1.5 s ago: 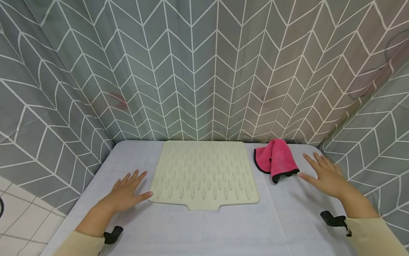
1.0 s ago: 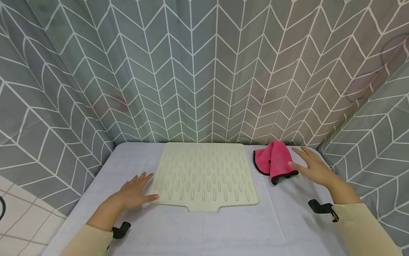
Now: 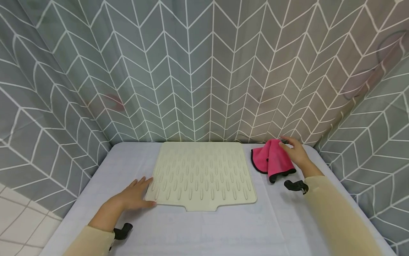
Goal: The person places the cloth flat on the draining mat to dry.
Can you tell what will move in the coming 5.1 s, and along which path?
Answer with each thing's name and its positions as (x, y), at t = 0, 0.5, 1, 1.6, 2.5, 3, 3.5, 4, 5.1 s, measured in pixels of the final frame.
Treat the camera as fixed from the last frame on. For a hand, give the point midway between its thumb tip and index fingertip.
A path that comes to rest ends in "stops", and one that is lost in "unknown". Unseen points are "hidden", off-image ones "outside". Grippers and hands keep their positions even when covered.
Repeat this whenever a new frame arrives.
pink cloth with black trim: (273, 159) (272, 159) (272, 159) (274, 161) (273, 153) (262, 150) (243, 150) (226, 152) (208, 168)
right hand: (281, 140) (274, 140) (273, 142) (276, 140) (281, 133) (270, 129) (250, 128) (230, 130) (205, 149)

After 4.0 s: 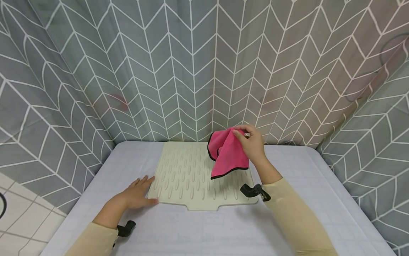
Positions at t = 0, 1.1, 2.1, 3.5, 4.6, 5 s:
pink cloth with black trim: (228, 151) (210, 168) stops
right hand: (233, 130) (207, 149) (213, 149) (233, 148) (224, 152) (225, 150)

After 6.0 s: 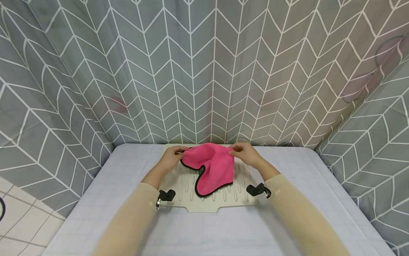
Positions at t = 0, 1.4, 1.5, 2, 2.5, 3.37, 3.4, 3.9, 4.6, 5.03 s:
pink cloth with black trim: (212, 166) (204, 167) (204, 167) (203, 168) (204, 166) (206, 174) stops
left hand: (185, 152) (172, 159) (175, 164) (186, 171) (186, 166) (170, 171) (170, 172) (174, 181) stops
right hand: (227, 152) (232, 153) (231, 153) (227, 154) (227, 150) (238, 158) (238, 159) (238, 169) (238, 177) (239, 183)

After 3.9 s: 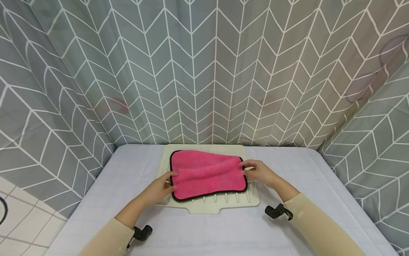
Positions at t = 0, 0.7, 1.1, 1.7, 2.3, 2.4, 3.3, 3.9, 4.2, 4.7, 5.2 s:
left hand: (175, 182) (177, 186) (174, 185) (175, 191) (174, 191) (174, 191) (175, 172) (172, 173) (172, 176) (176, 171) (176, 164)
right hand: (240, 170) (239, 177) (240, 183) (240, 190) (238, 191) (238, 191) (234, 164) (239, 164) (241, 169) (239, 165) (235, 157)

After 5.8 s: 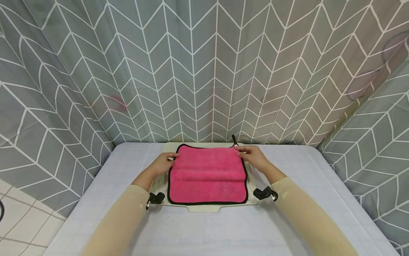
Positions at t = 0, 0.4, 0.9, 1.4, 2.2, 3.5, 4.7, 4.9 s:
left hand: (175, 159) (175, 156) (176, 160) (178, 156) (181, 155) (180, 160) (180, 190) (178, 189)
right hand: (236, 151) (236, 151) (236, 155) (234, 153) (233, 152) (232, 156) (230, 189) (232, 189)

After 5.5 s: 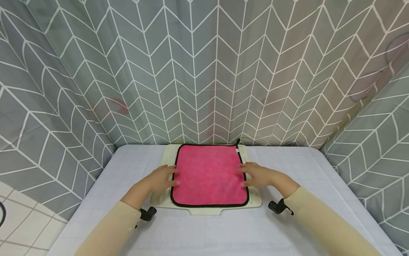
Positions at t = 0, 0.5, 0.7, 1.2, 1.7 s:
left hand: (177, 179) (190, 158) stops
right hand: (238, 179) (230, 155) (228, 156) (226, 155) unknown

